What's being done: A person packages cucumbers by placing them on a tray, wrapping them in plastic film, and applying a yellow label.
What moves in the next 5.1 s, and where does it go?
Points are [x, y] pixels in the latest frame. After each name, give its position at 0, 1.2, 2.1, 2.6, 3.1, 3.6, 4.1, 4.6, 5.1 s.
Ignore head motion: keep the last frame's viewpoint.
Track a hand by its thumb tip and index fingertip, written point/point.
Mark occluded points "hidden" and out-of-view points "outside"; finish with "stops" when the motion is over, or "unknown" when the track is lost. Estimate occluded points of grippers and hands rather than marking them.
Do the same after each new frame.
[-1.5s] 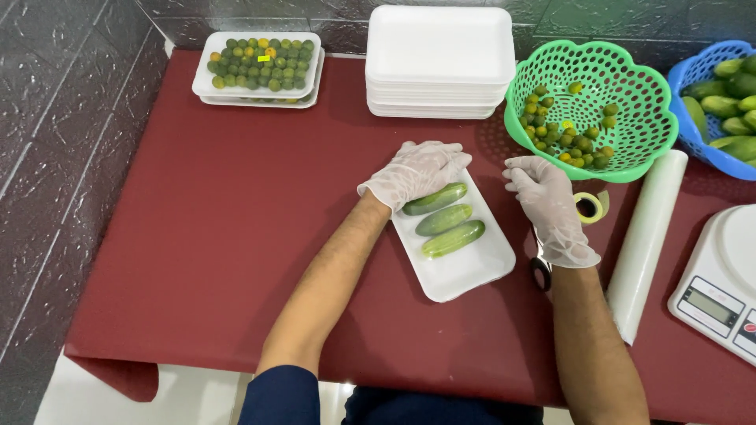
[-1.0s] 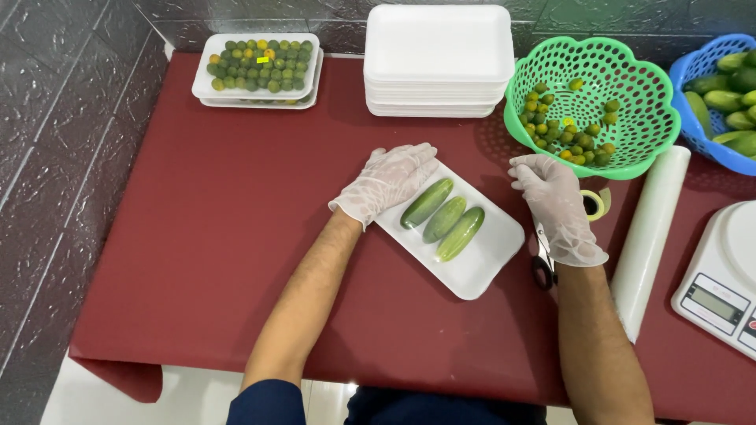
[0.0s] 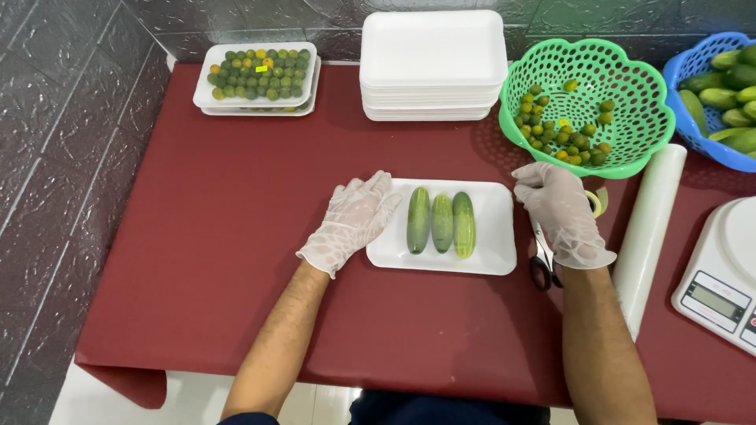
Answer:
roll of yellow labels: [591, 204] [591, 204] [580, 207] [581, 197] [546, 188] [532, 200] [527, 198] stops
black pen: hidden hidden [578, 230] [578, 230] [578, 230] [578, 230] [568, 224] [572, 222] [594, 151]
left hand: [400, 198]/[388, 177] [409, 191]/[395, 172] [494, 192]/[482, 164] [526, 198]/[527, 175] [521, 203]/[539, 163] [530, 199]/[542, 176] [523, 199]/[528, 180] [520, 195]/[523, 179] [516, 189]/[527, 179]
right hand: [519, 191]/[517, 175] [513, 194]/[511, 177] [576, 217]/[583, 200] [577, 211]/[580, 200] [543, 212]/[544, 204] [535, 216]/[534, 207] [570, 238]/[577, 226] [574, 237]/[577, 226] [570, 177]/[565, 165]

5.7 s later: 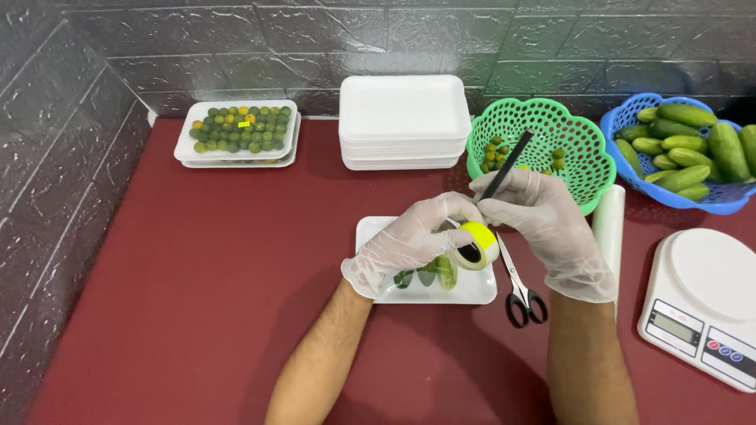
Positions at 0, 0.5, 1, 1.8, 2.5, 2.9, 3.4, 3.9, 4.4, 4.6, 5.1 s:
roll of yellow labels: [475, 244] [472, 246] [470, 243] [444, 208] [444, 210] stops
black pen: [504, 171] [507, 178] [519, 172] [558, 206] [549, 215] [543, 224] [539, 222] stops
left hand: [476, 235]/[483, 219] [476, 238]/[482, 218] [474, 239]/[477, 221] [441, 205]/[450, 188] [448, 214]/[456, 186] stops
right hand: [474, 211]/[474, 191] [477, 200]/[473, 191] [485, 184]/[485, 182] [476, 214]/[487, 205] [468, 219]/[481, 216] [464, 221]/[479, 219] [460, 217]/[473, 215] stops

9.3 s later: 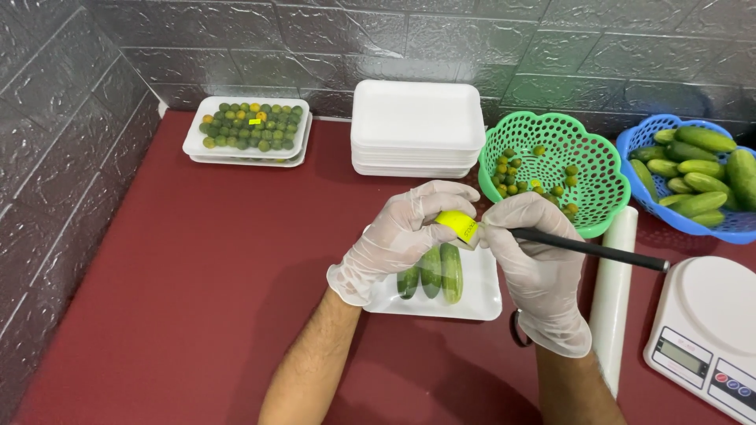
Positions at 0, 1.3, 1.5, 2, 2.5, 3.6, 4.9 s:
roll of yellow labels: [457, 229] [476, 258] [478, 258] [477, 257] [482, 259] [479, 240] [474, 240]
black pen: [572, 244] [560, 215] [558, 211] [550, 212] [550, 208] [528, 251] hidden
small yellow label with handwriting: [468, 231] [481, 262] [485, 260] [485, 258] [493, 257] [489, 240] [484, 238]
left hand: [462, 232]/[474, 208] [476, 261]/[489, 243] [477, 259]/[492, 238] [481, 259]/[494, 239] [486, 258]/[503, 235] [482, 245]/[492, 218] [482, 247]/[494, 222]
right hand: [480, 222]/[493, 227] [490, 204]/[491, 205] [500, 202]/[478, 188] [509, 200]/[473, 182] [498, 199]/[455, 191] [516, 255]/[519, 240] [503, 245]/[507, 222]

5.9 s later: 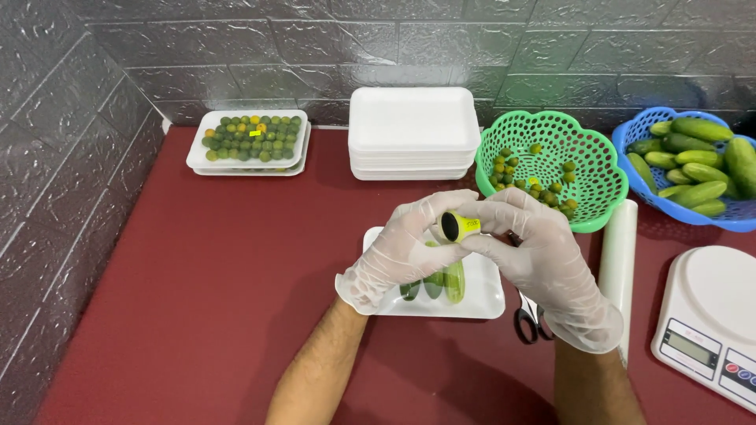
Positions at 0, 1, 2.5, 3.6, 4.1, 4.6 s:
roll of yellow labels: [458, 227] [452, 231] [447, 219] [435, 212] stops
small yellow label with handwriting: [471, 226] [466, 231] [481, 207] hidden hidden hidden
left hand: [478, 245]/[474, 203] [470, 249]/[468, 212] [465, 247]/[458, 196] [456, 235]/[443, 190] stops
right hand: [459, 242]/[466, 211] [454, 244]/[456, 218] [485, 205]/[484, 193] [445, 262]/[448, 273] [448, 269]/[439, 270] [455, 270]/[435, 267]

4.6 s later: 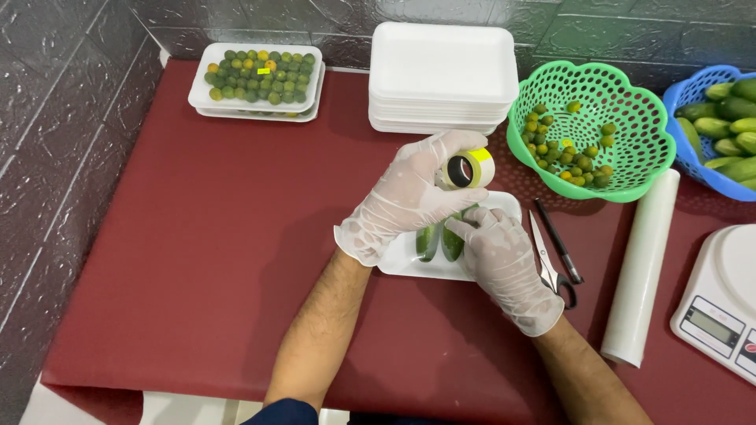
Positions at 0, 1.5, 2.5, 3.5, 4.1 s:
wrapped white tray of three cucumbers: [450, 235] [450, 235] [450, 235] [441, 232] [357, 201]
roll of yellow labels: [469, 169] [543, 206] [580, 228] [577, 235] [577, 235]
small yellow label with handwriting: hidden hidden [452, 224] [444, 223] [358, 192]
left hand: [488, 195]/[482, 146] [523, 222]/[529, 154] [415, 198]/[407, 173] [381, 221]/[373, 195] [301, 182]/[292, 165]
right hand: [474, 232]/[452, 228] [539, 219]/[544, 210] [582, 226]/[594, 252] [506, 245]/[508, 230] [419, 217]/[418, 202]

